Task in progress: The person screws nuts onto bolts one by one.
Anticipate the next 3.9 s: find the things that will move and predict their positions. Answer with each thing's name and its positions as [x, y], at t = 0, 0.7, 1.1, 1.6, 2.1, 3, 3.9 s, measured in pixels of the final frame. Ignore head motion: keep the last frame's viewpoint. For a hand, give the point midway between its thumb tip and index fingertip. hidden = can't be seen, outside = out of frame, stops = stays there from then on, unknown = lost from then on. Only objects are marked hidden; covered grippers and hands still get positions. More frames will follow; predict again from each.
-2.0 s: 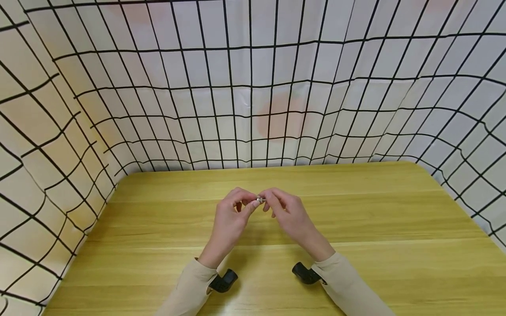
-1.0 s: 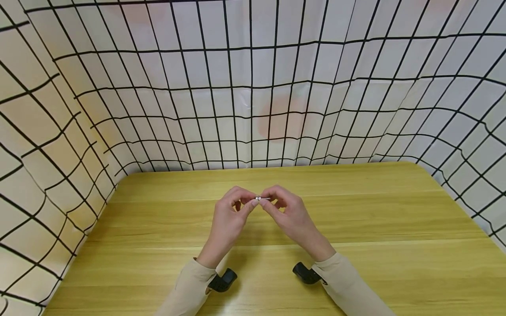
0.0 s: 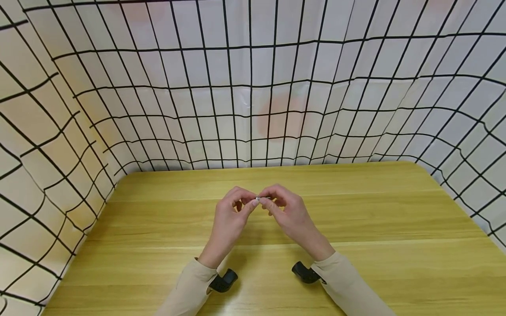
small metal bolt: [262, 197] [259, 195] [258, 196] [259, 201] [260, 200] [260, 205] [259, 211]
small silver nut: [258, 198] [254, 195] [253, 196] [255, 200] [256, 200] [256, 205] [256, 211]
left hand: [268, 199] [264, 196] [263, 196] [264, 199] [265, 199] [265, 203] [265, 210]
right hand: [269, 199] [272, 196] [271, 197] [272, 202] [273, 201] [272, 204] [272, 210]

